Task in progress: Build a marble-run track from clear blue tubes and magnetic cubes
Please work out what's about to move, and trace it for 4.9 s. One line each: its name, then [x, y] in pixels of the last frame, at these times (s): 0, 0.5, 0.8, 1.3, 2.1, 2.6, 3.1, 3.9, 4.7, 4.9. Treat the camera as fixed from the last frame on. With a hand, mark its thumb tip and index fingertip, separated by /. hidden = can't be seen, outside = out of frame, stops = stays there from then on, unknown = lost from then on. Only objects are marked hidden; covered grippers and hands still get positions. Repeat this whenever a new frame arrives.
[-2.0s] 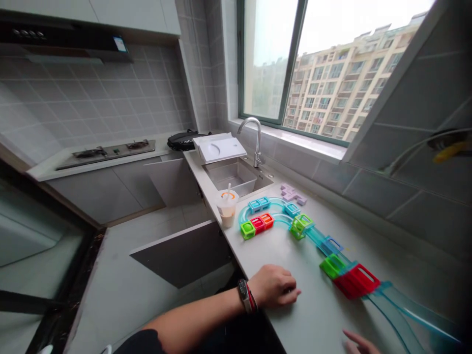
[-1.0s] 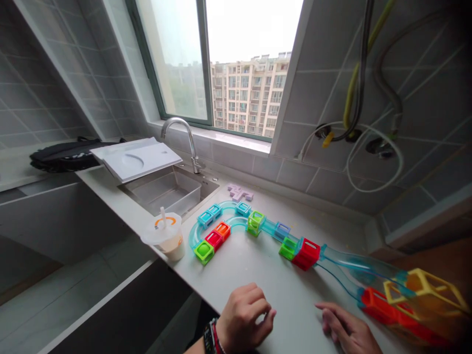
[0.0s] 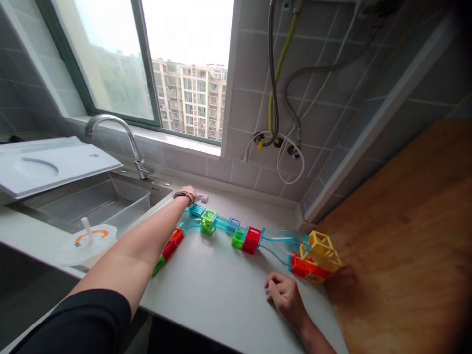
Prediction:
lilac snake twist puzzle: [201, 198] [199, 190] [206, 186] [199, 219] [229, 278] [238, 281] [231, 273] [236, 276] [242, 282] [242, 279]
left hand: [200, 195]/[196, 192] [206, 191]/[196, 187] [208, 186]/[198, 181] [197, 227]/[187, 215] [232, 296]/[221, 276] [243, 304]/[247, 278] [246, 298]/[249, 284] [244, 291]/[248, 280] [244, 296]/[248, 288] [243, 292]/[248, 284]
right hand: [270, 281]/[269, 304] [267, 277]/[266, 301] [267, 278]/[269, 304] [266, 284]/[270, 308] [261, 300]/[264, 309] [260, 308]/[264, 314] [259, 299]/[263, 313] [256, 298]/[255, 298] [254, 301]/[254, 289] [255, 298]/[252, 282]

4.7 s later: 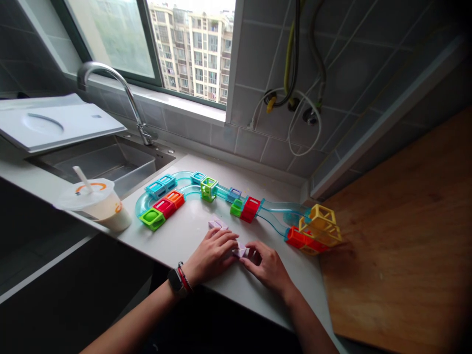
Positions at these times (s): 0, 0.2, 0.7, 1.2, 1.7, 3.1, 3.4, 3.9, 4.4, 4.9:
lilac snake twist puzzle: [235, 245] [235, 242] [231, 246] [233, 239] [235, 238] [240, 232] [239, 231] [242, 229] [242, 236] [237, 232]
left hand: [235, 256]/[239, 250] [234, 253]/[239, 246] [231, 255]/[240, 243] [212, 244]/[214, 242] [252, 260]/[250, 248] [249, 250]/[244, 259] [249, 247]/[242, 259] [253, 255]/[247, 253] [252, 266]/[247, 259] [260, 266]/[251, 255]
right hand: [243, 261]/[245, 251] [245, 258]/[244, 245] [244, 261]/[239, 252] [252, 249]/[249, 241] [265, 243]/[257, 241] [253, 258]/[250, 266] [253, 258]/[248, 262] [255, 253]/[250, 264] unknown

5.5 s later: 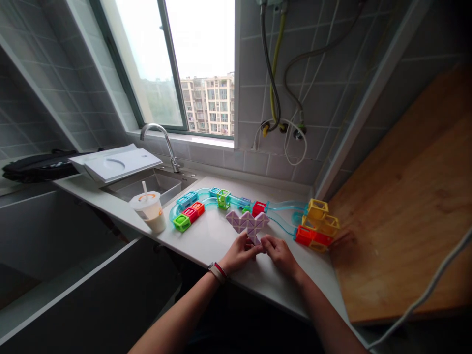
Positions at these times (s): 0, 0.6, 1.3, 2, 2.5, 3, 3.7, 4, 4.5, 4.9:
lilac snake twist puzzle: [248, 223] [246, 227] [238, 222] [239, 234] [243, 239] [242, 240] [231, 226] stops
left hand: [264, 248]/[261, 239] [262, 244]/[258, 256] [253, 233]/[245, 245] [261, 244]/[255, 251] [262, 245]/[259, 251] unknown
right hand: [262, 240]/[264, 252] [264, 237]/[266, 253] [256, 247]/[254, 240] [266, 234]/[263, 252] [264, 235]/[260, 246] [263, 235]/[263, 256] [257, 244]/[252, 256] [252, 250]/[249, 253] [253, 257]/[253, 263] [251, 258]/[254, 263]

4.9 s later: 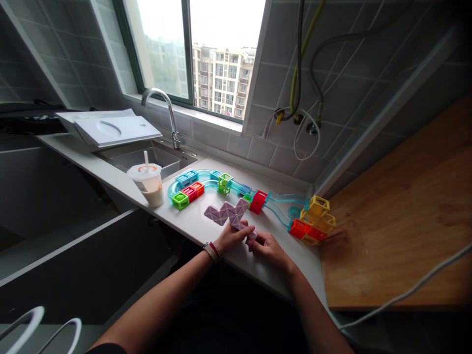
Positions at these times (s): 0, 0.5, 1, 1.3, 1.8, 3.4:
lilac snake twist puzzle: [229, 213] [227, 214] [222, 213] [223, 212] [226, 212] [250, 228]
left hand: [255, 228]/[246, 236] [255, 225]/[246, 234] [250, 221]/[244, 231] [250, 221]/[241, 231] [251, 219]/[242, 230] [253, 235]/[253, 216]
right hand: [248, 242]/[249, 248] [247, 239]/[250, 243] [251, 234]/[249, 239] [250, 235]/[252, 240] [257, 227]/[256, 233] [265, 225]/[259, 214]

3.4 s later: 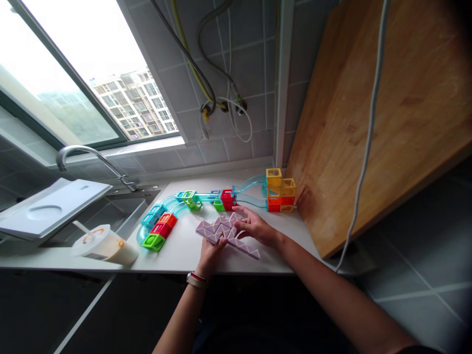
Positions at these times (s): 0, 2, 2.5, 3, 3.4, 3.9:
left hand: [228, 240]/[225, 220] [222, 223]/[225, 222] [229, 231]/[230, 218] [230, 227]/[230, 227] [229, 236]/[226, 239] [221, 227]/[225, 220]
right hand: [234, 225]/[230, 215] [227, 243]/[227, 221] [234, 228]/[229, 236] [229, 237]/[233, 241] [233, 248]/[236, 242] [224, 253]/[226, 255]

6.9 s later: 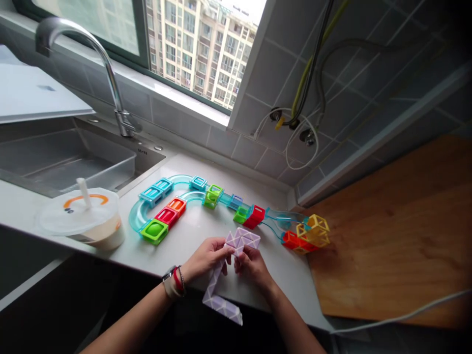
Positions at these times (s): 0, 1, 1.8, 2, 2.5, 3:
lilac snake twist puzzle: [230, 256] [225, 261] [226, 267] [220, 252] [218, 249] [223, 249]
left hand: [235, 248]/[233, 258] [234, 249]/[229, 268] [234, 273]/[228, 269] [230, 255]/[222, 276] [231, 259]/[223, 261] [236, 274]/[236, 265]
right hand: [238, 254]/[236, 263] [238, 261]/[236, 257] [242, 261]/[238, 273] [241, 265]/[236, 271] [252, 263]/[256, 245] [244, 264]/[243, 256]

